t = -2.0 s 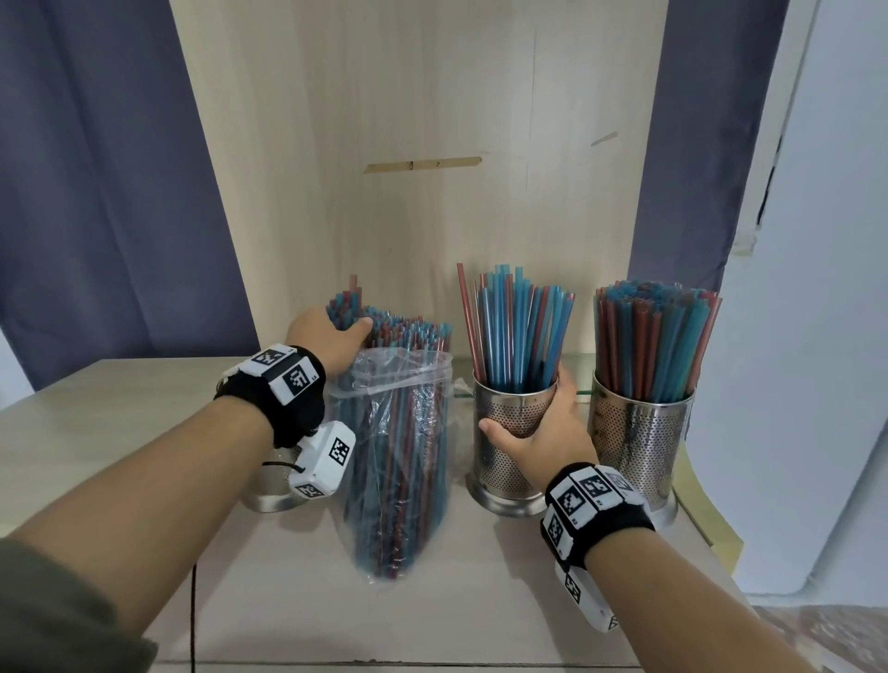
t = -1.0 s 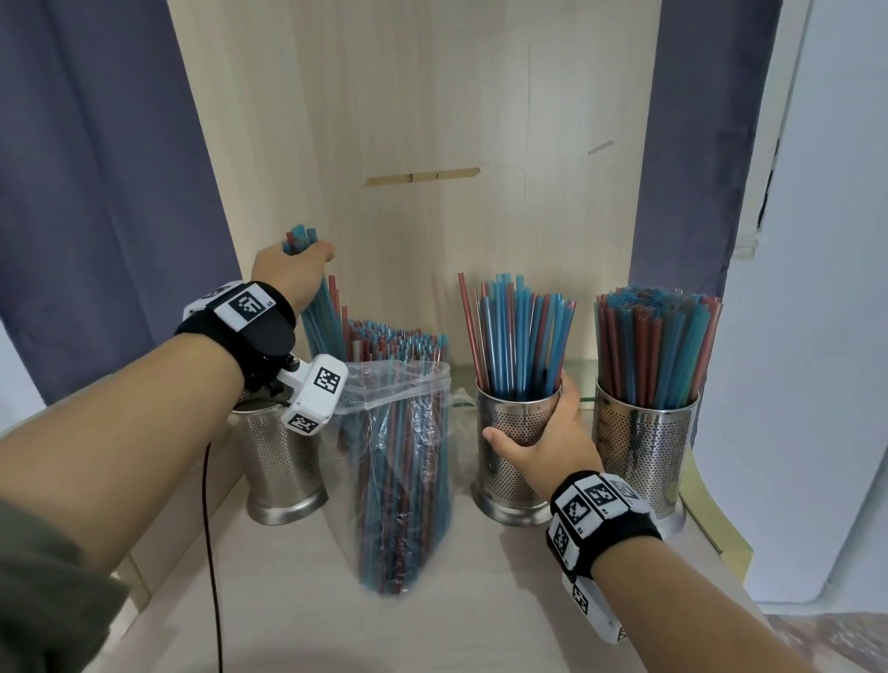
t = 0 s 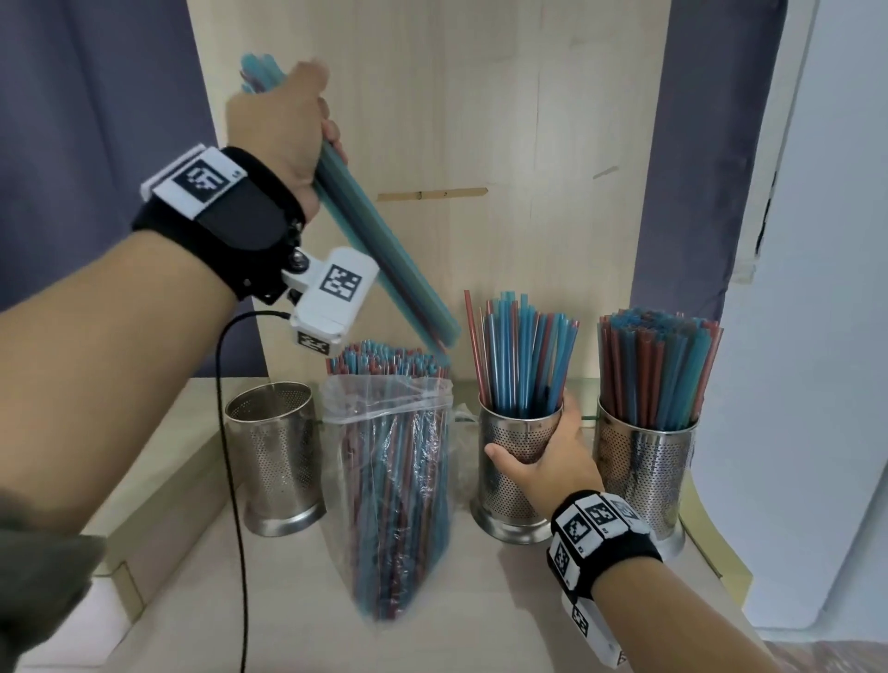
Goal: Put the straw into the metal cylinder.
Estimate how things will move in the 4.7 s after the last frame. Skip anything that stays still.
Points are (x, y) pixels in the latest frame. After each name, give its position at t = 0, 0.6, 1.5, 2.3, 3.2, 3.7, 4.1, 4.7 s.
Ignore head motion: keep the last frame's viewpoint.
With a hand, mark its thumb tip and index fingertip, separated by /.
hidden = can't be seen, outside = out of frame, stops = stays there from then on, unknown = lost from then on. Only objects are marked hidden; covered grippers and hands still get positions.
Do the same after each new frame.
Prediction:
bunch of mostly blue straws: (354, 208) (489, 318) (507, 372) hidden hidden hidden hidden hidden
left hand: (326, 71)/(312, 102) (482, 214)/(471, 230) (532, 320)/(492, 265) (356, 355)/(347, 374) (397, 383)/(355, 418) (385, 386)/(356, 406) (382, 381)/(374, 388) (393, 346)/(377, 347)

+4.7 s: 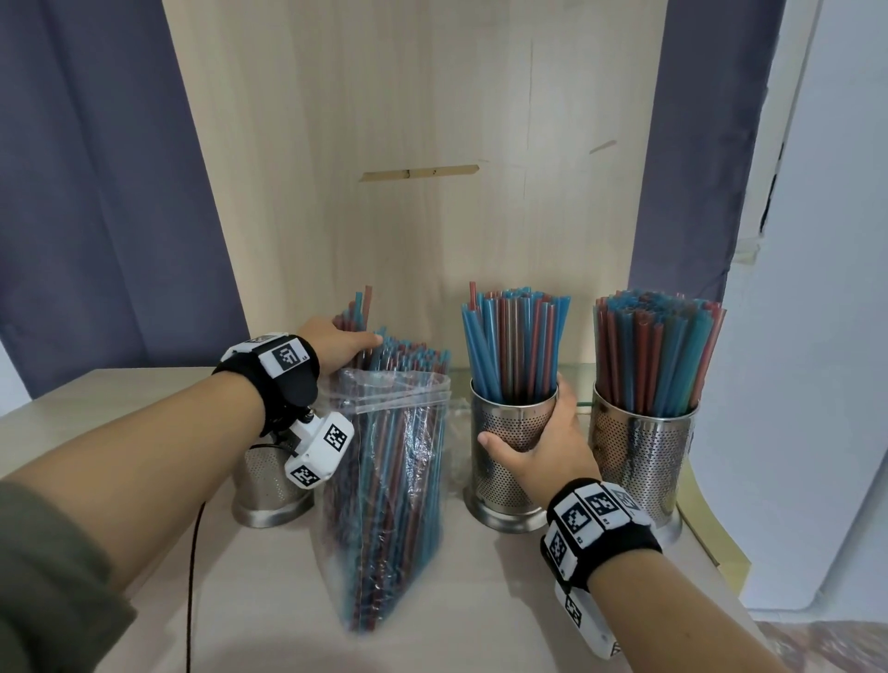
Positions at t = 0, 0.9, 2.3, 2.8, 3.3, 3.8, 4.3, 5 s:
bunch of red and blue straws: (358, 333) (305, 290) (425, 261) (332, 172) (405, 241) (454, 273) (479, 323) (484, 362)
left hand: (381, 332)/(365, 334) (298, 213)/(298, 227) (385, 166)/(383, 178) (290, 50)/(279, 76) (371, 122)/(361, 139) (435, 161)/(427, 180) (494, 239)/(476, 271) (484, 284)/(456, 263)
right hand: (480, 436)/(548, 372) (482, 437)/(554, 372) (479, 425)/(558, 371) (481, 370)/(565, 304) (519, 362)/(532, 363) (472, 438)/(546, 365) (481, 448)/(546, 369) (482, 449)/(548, 368)

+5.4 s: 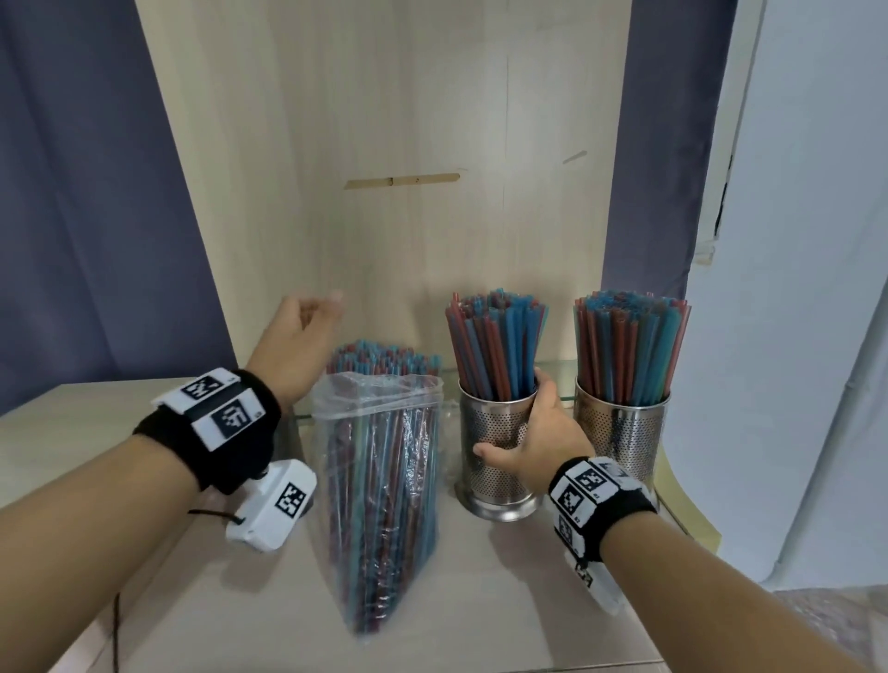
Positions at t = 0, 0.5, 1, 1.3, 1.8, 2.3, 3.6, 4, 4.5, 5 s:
bunch of blue, green and red straws: hidden hidden hidden hidden hidden (343, 357) (291, 251) (309, 178) (435, 251) (456, 256)
left hand: (338, 289)/(331, 301) (361, 349)/(341, 344) (401, 381)/(339, 411) (386, 384)/(347, 401) (373, 376)/(353, 384) (362, 358)/(347, 356) (214, 98)/(205, 98) outside/(203, 4) (384, 89)/(374, 97) (413, 110)/(407, 113)

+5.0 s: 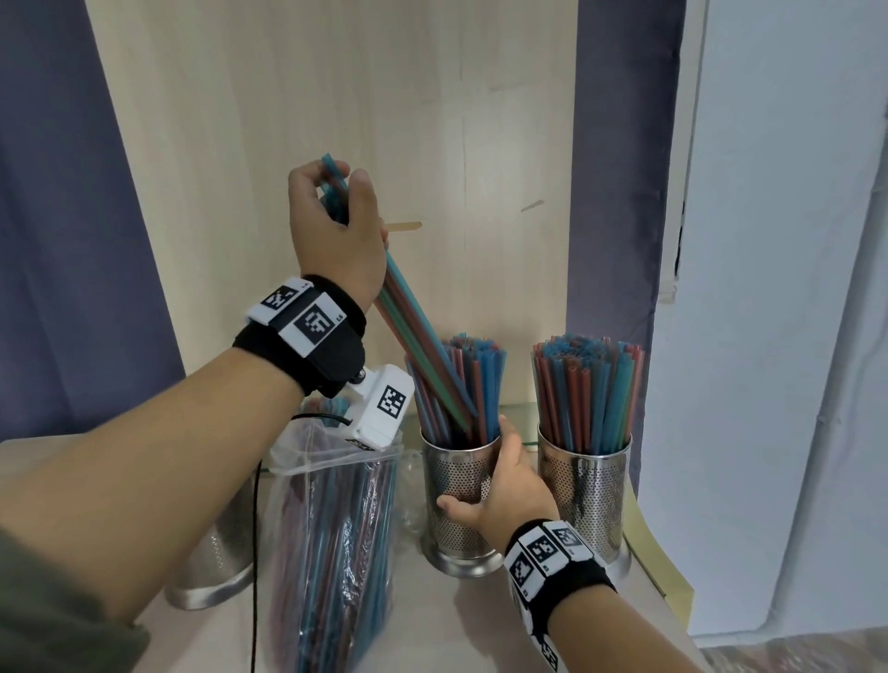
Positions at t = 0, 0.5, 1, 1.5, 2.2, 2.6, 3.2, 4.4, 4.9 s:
clear plastic bag of straws: (330, 552) (330, 552) (330, 552) (330, 552) (335, 565) (341, 557) (345, 546) stops
perforated metal cylinder: (461, 501) (461, 502) (461, 502) (460, 503) (460, 503) (459, 501) (452, 501) (617, 579) (618, 568)
bunch of blue, green and red straws: (402, 308) (439, 370) (438, 395) (441, 408) hidden hidden hidden hidden hidden
left hand: (353, 171)/(346, 173) (447, 260)/(433, 250) (457, 312)/(445, 305) (449, 343)/(441, 356) (369, 508)/(280, 432) (391, 531)/(290, 455) (395, 528)/(305, 457) stops
right hand: (440, 495)/(502, 409) (439, 496)/(501, 413) (441, 496)/(501, 415) (440, 496)/(501, 416) (440, 498)/(499, 423) (440, 493)/(497, 423) (432, 477)/(494, 417) (595, 554)/(672, 473) (532, 643)/(596, 618)

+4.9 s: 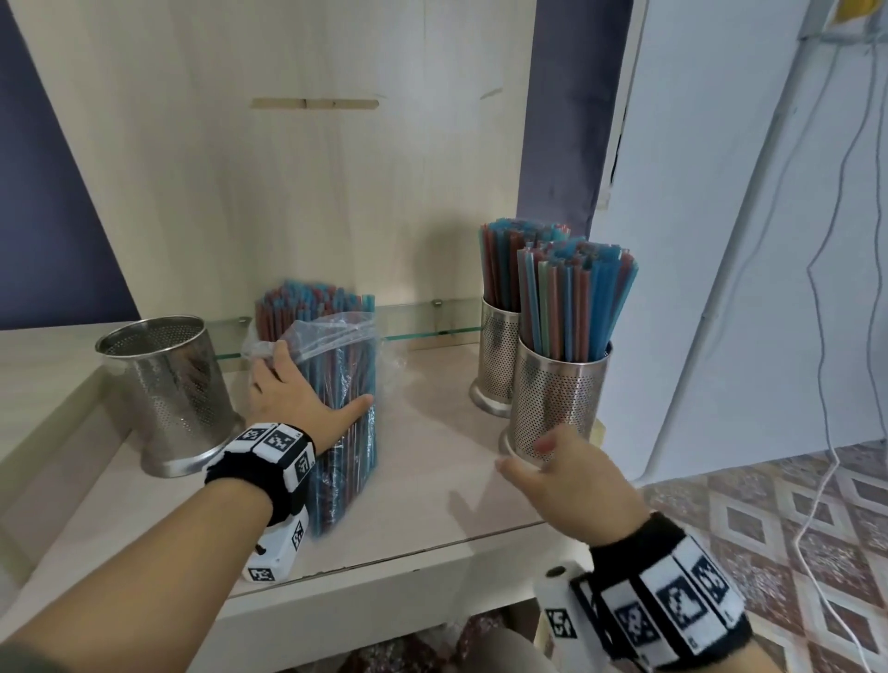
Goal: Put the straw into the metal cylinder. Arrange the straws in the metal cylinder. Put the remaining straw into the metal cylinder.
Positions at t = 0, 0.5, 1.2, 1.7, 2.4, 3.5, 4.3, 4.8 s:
clear plastic bag of straws: (330, 402) (325, 412) (410, 386) (406, 394) (408, 396) (399, 362) (396, 387) (390, 371)
perforated metal cylinder: (169, 394) (169, 394) (169, 394) (169, 394) (226, 390) (273, 372) stops
left hand: (371, 392)/(276, 341) (304, 352)/(242, 322) (403, 347)/(347, 312) (251, 365)/(185, 317) (259, 393)/(168, 355) (419, 362)/(356, 281) (392, 421)/(355, 353) (381, 358)/(355, 307)
right hand: (495, 454)/(540, 439) (341, 329)/(393, 306) (411, 320)/(447, 272) (379, 378)/(394, 312) (393, 351)/(432, 326) (472, 289)/(460, 291) (373, 402)/(392, 320) (357, 372)/(398, 302)

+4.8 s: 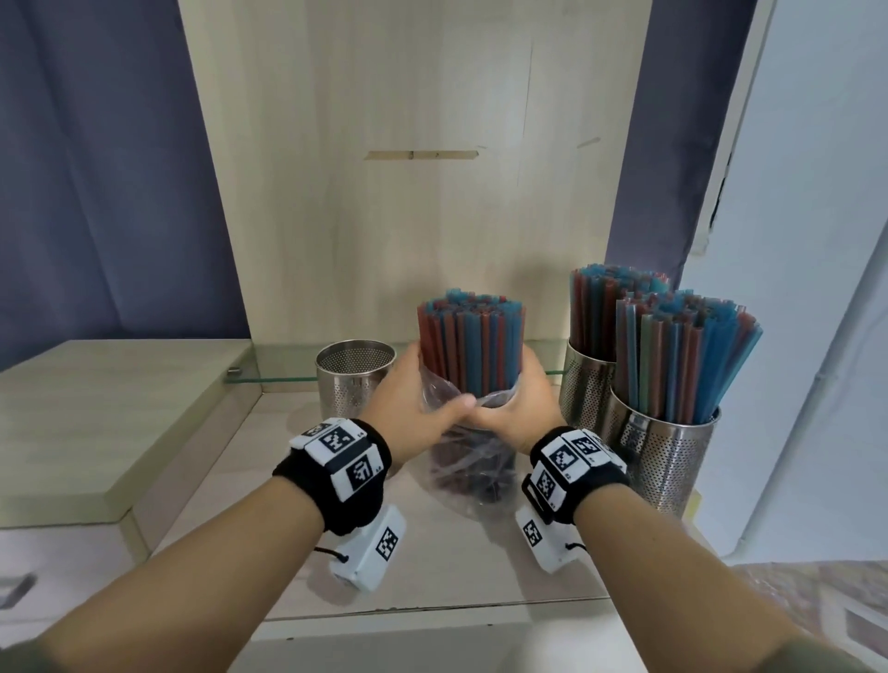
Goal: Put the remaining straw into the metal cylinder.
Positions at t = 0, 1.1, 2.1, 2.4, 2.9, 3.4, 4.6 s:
clear plastic bag of straws: (472, 409) (468, 397) stops
thick bunch of red and blue straws: hidden (436, 307) (430, 271) (431, 270) (422, 238) (377, 167) (348, 343)
left hand: (467, 397)/(445, 344) (464, 289)/(449, 291) (446, 204)/(447, 221) (438, 201)/(445, 214) (433, 172)/(426, 165) (383, 72)/(374, 87) (378, 316)/(358, 330)
right hand: (443, 408)/(485, 341) (440, 409)/(517, 336) (445, 402)/(514, 342) (449, 403)/(515, 343) (451, 404)/(510, 344) (451, 404)/(504, 351) (449, 408)/(500, 361)

